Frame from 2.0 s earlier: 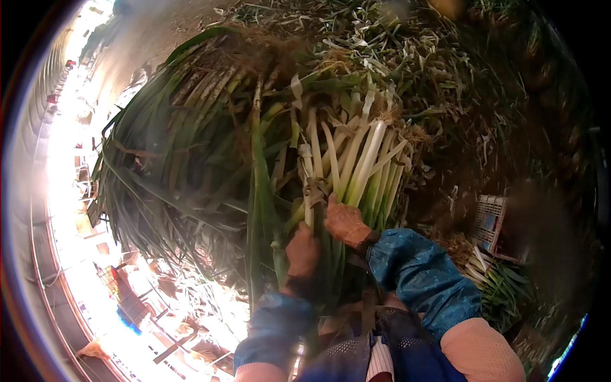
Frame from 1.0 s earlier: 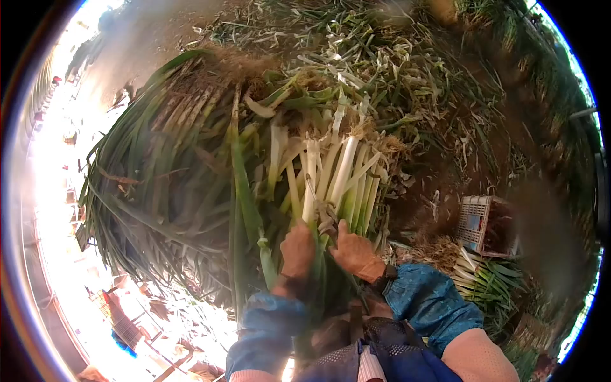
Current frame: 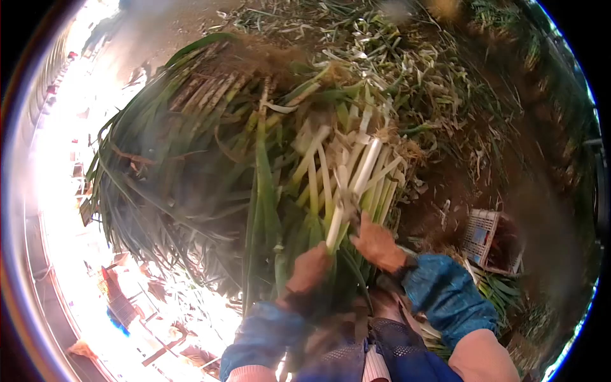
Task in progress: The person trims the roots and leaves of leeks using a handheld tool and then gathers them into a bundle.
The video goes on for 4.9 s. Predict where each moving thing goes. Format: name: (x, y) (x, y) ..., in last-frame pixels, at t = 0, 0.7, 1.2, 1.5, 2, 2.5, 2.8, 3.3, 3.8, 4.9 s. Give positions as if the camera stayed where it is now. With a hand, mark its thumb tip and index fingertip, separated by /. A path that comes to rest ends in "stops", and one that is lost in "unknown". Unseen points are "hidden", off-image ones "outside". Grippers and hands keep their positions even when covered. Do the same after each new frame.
handheld metal trimming tool: (350, 208) (313, 225) (315, 236) (335, 216) (322, 224) (312, 212) (322, 252) (315, 252) (323, 213) (339, 211)
leek with white stalk: (330, 241) (304, 238) (304, 238) (304, 238) (304, 238) (304, 238) (304, 238) (304, 238) hidden hidden
leek with long green leaves: (263, 162) (285, 168) (282, 193) (283, 194) (277, 181) (283, 216) (289, 232) (285, 237) (296, 237) (318, 226)
left hand: (324, 257)/(322, 253) (283, 196)/(274, 189) (286, 218)/(287, 211) (279, 207)/(272, 203) (285, 187)/(273, 181) (293, 233)/(284, 225) (300, 247)/(291, 238) (303, 251)/(292, 241) (309, 258)/(299, 241) (315, 251)/(308, 234)
right hand: (352, 237)/(367, 214) (322, 256)/(333, 232) (329, 266)/(338, 237) (339, 244)/(352, 224) (331, 258)/(343, 232) (321, 245)/(332, 218) (336, 280)/(344, 253) (331, 278)/(339, 249) (330, 242)/(342, 219) (348, 238)/(360, 219)

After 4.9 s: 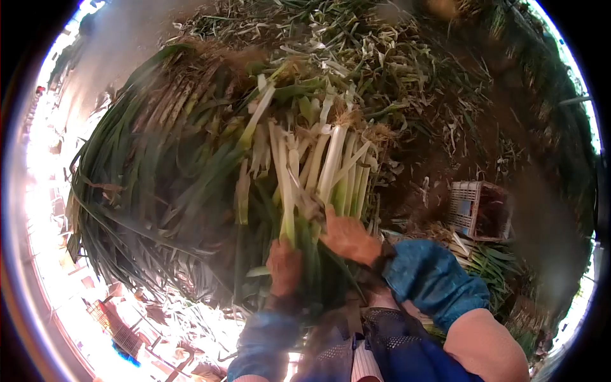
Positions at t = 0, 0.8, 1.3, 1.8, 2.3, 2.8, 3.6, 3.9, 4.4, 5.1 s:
handheld metal trimming tool: (310, 207) (392, 238) (426, 322) (352, 377) hidden hidden hidden hidden hidden hidden
peeled leek with bushy roots: hidden hidden (368, 234) (368, 234) (368, 234) (368, 234) (370, 233) (370, 215) (360, 204) hidden
bundle of peeled leeks: (325, 196) (332, 199) (329, 202) (325, 210) (314, 197) (339, 207) (338, 195) (339, 197) (325, 203) (332, 198)
left hand: (294, 252)/(284, 235) (309, 227)/(306, 212) (296, 219)/(290, 211) (314, 213)/(308, 207) (290, 208)/(282, 204) (316, 221)/(290, 202) (310, 223)/(297, 195) (314, 224)/(297, 195) (312, 223)/(291, 196) (351, 212)/(318, 191)
right hand: (324, 234)/(333, 212) (382, 263)/(391, 249) (418, 332)/(414, 334) (348, 371)/(347, 373) (342, 366)/(342, 369) (387, 274)/(389, 270) (366, 234)/(363, 235) (368, 226)/(367, 223) (356, 204)/(355, 206) (343, 241)/(342, 236)

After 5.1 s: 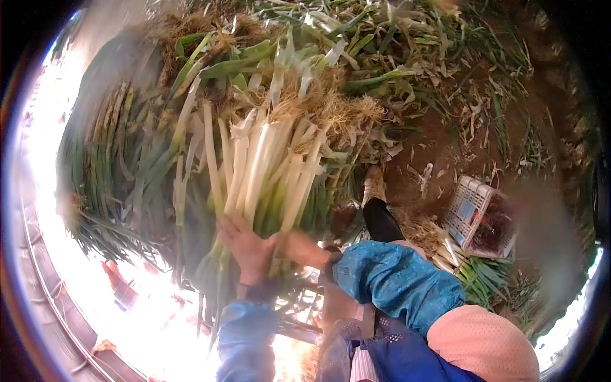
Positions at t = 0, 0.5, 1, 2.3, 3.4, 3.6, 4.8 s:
bundle of peeled leeks: (263, 210) (253, 207) (245, 201) (225, 208) (226, 208) (238, 212) (235, 215)
handful of loose leek leaves: hidden hidden (191, 156) (191, 156) (208, 167) (242, 175) outside
left hand: (279, 233)/(233, 210) (295, 222)/(269, 200) (288, 225)/(274, 205) (225, 201)/(201, 190) (250, 208)/(222, 194) (258, 212)/(236, 199) (255, 209)/(226, 195)
right hand: (277, 254)/(281, 245) (304, 251)/(296, 239) (291, 159)/(291, 154) (244, 147)/(233, 145) (206, 169)/(191, 158) (234, 160)/(232, 155) outside

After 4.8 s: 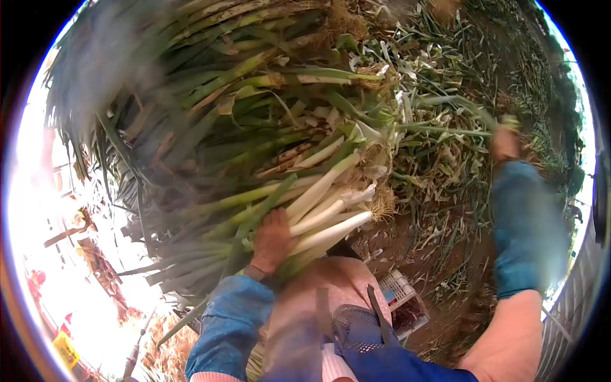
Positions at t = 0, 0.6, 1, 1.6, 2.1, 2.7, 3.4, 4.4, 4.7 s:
bundle of peeled leeks: (277, 227) (276, 231) (282, 215) (286, 222) (282, 216) (279, 227) (273, 244) (296, 245) (295, 247)
long green leaf with pale peel: (265, 205) (265, 213) (330, 156) (463, 128) hidden hidden hidden hidden hidden
left hand: (298, 234)/(282, 206) (300, 240)/(282, 213) (299, 224)/(276, 184) (303, 227)/(285, 202) (298, 207)/(269, 184) (302, 215)/(279, 196) (315, 240)/(287, 217) (316, 247)/(291, 224) (314, 248)/(291, 223)
right hand: (493, 119)/(491, 119) (312, 176)/(301, 169) (355, 147)/(364, 112) (493, 116)/(501, 106) (362, 151)/(366, 140) (347, 212)/(339, 202) (324, 189)/(313, 182) (380, 186)/(381, 166) (361, 198)/(358, 192)

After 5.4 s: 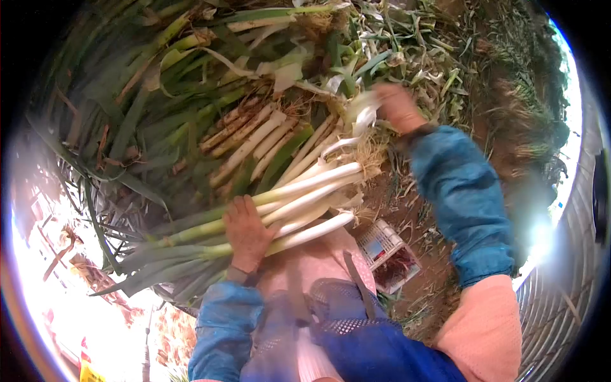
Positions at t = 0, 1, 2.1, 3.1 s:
bundle of peeled leeks: (258, 220) (259, 216) (260, 209) (266, 206)
thin pale leek stalk: (307, 151) hidden hidden (368, 160)
left hand: (277, 223)/(246, 197) (274, 209)/(245, 188) (277, 204)/(251, 192) (277, 203)/(252, 195)
right hand: (372, 100)/(369, 101) (373, 174)/(388, 168) (405, 151)/(408, 150) (389, 156)/(388, 154)

